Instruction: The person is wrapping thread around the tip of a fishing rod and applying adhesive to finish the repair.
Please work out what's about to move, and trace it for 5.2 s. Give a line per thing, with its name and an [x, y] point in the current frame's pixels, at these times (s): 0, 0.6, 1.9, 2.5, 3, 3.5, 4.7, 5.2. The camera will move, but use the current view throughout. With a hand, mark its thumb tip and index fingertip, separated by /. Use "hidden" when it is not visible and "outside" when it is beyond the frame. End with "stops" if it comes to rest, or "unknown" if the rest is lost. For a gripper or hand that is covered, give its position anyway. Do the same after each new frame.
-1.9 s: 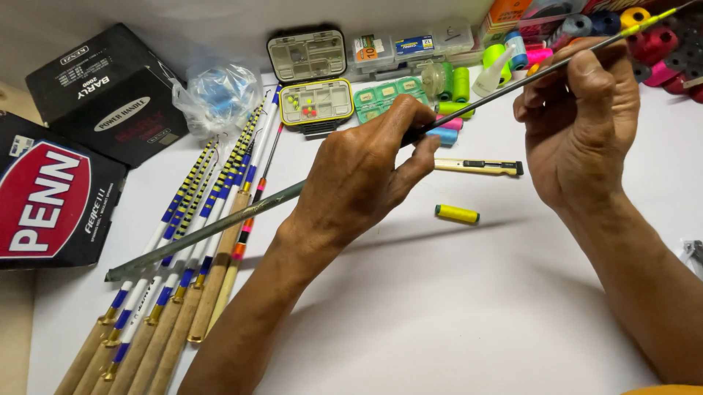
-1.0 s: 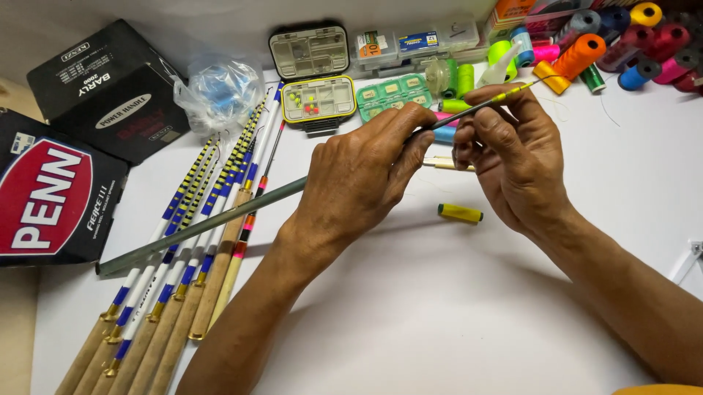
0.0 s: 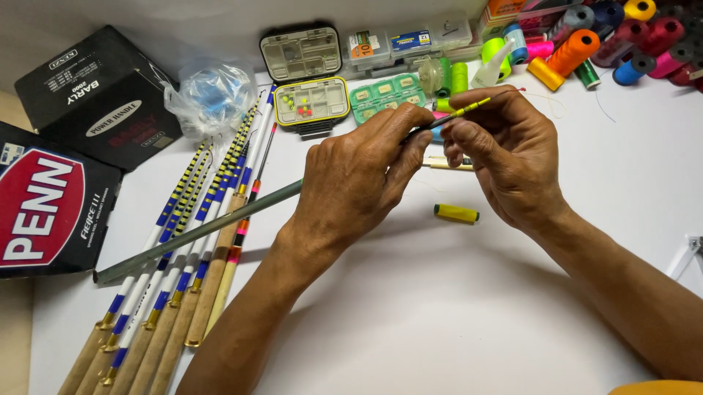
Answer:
dark fishing rod with yellow-wrapped tip: [311, 182] [310, 181] [309, 174] [305, 172] [297, 150] [300, 162] stops
small yellow thread spool with green core: [456, 214] [456, 214] [453, 156] [524, 130] [448, 182] [432, 185] [426, 258] [465, 149]
left hand: [424, 138]/[426, 125] [421, 137]/[419, 127] [453, 200]/[446, 146] [428, 161]/[415, 165] [404, 146]/[388, 154] [413, 151]/[397, 159] [400, 132]/[395, 130] [391, 119]/[411, 97]
right hand: [456, 126]/[456, 104] [494, 102]/[468, 87] [452, 174]/[456, 125] [520, 124]/[541, 98] [451, 198]/[453, 190] [432, 174]/[421, 151] [439, 266]/[437, 259] [471, 159]/[465, 129]

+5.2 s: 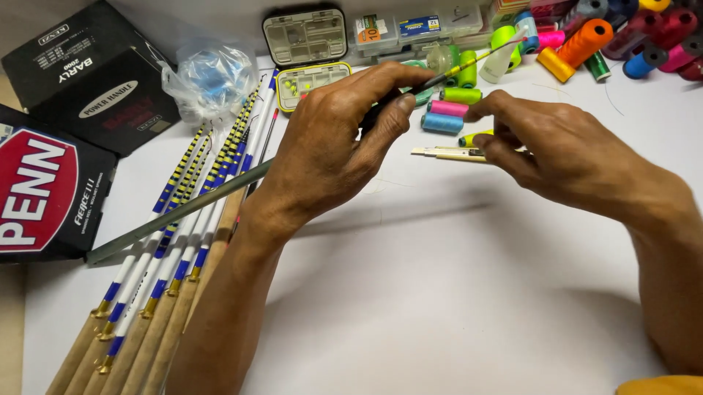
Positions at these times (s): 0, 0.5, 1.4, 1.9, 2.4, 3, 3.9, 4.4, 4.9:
dark fishing rod with yellow-wrapped tip: [308, 146] [313, 171] [313, 182] [311, 182] [314, 183] [322, 182] [328, 200] [325, 192] [324, 193]
small yellow thread spool with green core: [477, 139] [481, 140] [497, 141] stops
left hand: [409, 104]/[430, 82] [429, 128]/[453, 124] [447, 139]/[445, 156] [437, 138]/[446, 173] [441, 140]/[422, 181] [438, 136]/[418, 179] [447, 164]/[428, 201] [441, 153]/[428, 193] [449, 153]/[435, 195]
right hand: [482, 149]/[477, 119] [440, 148]/[440, 138] [475, 145]/[476, 127] [483, 124]/[485, 125] [485, 139]/[491, 133] [468, 180]/[465, 170] [460, 132]/[446, 116] [467, 192]/[475, 183] [466, 203]/[455, 188]

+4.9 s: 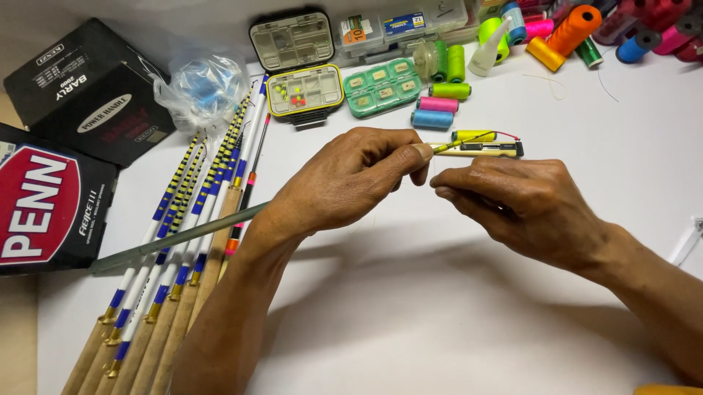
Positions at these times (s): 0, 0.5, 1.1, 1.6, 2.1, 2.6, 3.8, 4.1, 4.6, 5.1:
dark fishing rod with yellow-wrapped tip: [308, 193] [306, 199] [300, 195] [289, 188] [287, 183] [292, 179] [301, 176] stops
left hand: [427, 148]/[418, 191] [429, 162]/[422, 199] [421, 142]/[416, 180] [406, 125]/[392, 145] [409, 108]/[396, 129] [411, 122]/[407, 120] [428, 129]/[406, 121] [425, 117]/[406, 126] [426, 120]/[407, 127] [436, 112]/[402, 138]
right hand: [452, 197]/[440, 183] [436, 139]/[419, 128] [449, 159]/[451, 157] [444, 164]/[446, 164] [443, 148]/[441, 146] [447, 148]/[448, 145] [452, 140]/[449, 134] [453, 139]/[453, 135] stops

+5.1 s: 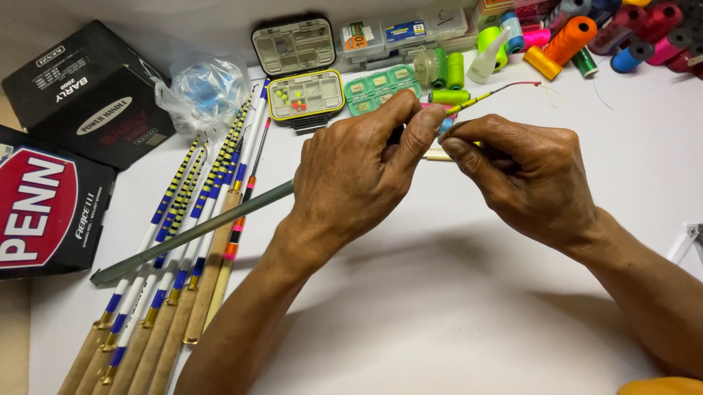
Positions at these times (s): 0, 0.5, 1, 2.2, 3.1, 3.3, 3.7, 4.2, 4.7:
left hand: [437, 116]/[402, 141] [442, 111]/[407, 150] [428, 120]/[425, 139] [427, 118]/[406, 136] [436, 130]/[414, 126] [434, 124]/[413, 138] [432, 123]/[417, 141] [436, 131]/[414, 127] [435, 125]/[418, 137]

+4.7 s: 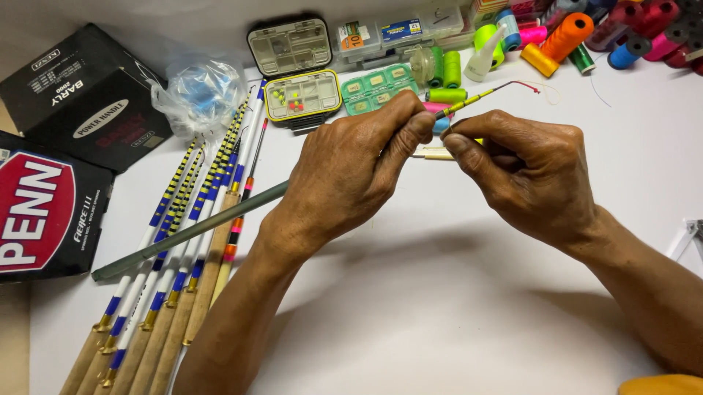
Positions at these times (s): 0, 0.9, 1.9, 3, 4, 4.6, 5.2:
left hand: [430, 125]/[414, 137] [435, 123]/[413, 136] [443, 114]/[409, 142] [430, 121]/[412, 138] [434, 129]/[412, 124] [441, 129]/[422, 125] [435, 125]/[419, 139]
right hand: [453, 141]/[453, 139] [451, 144]/[453, 145] [451, 148]/[452, 152] [452, 142]/[452, 143] [467, 146]/[462, 146] [459, 143]/[457, 143] [460, 139]/[461, 141]

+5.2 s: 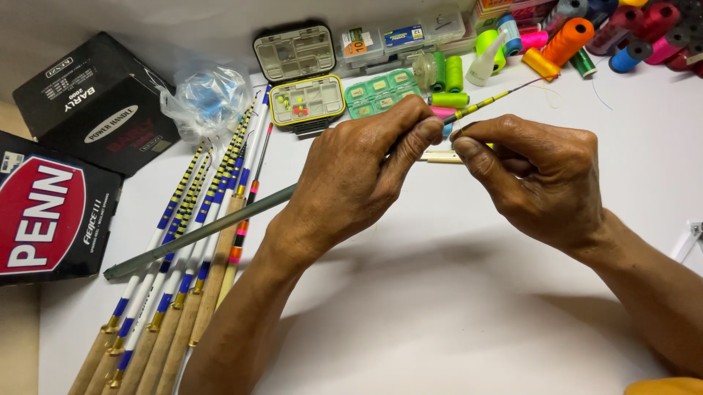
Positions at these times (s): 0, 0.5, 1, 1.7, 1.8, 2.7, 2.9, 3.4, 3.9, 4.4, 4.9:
left hand: [437, 129]/[421, 142] [444, 132]/[438, 137] [445, 136]/[427, 131] [441, 135]/[434, 126] [441, 131]/[441, 124] [441, 123]/[456, 92] [442, 124]/[458, 93] stops
right hand: [462, 142]/[462, 145] [466, 141]/[464, 144] [464, 140]/[464, 145] [466, 138]/[466, 140] [467, 137]/[467, 140] [478, 123]/[478, 113] [477, 121]/[475, 111] [479, 126]/[472, 119] stops

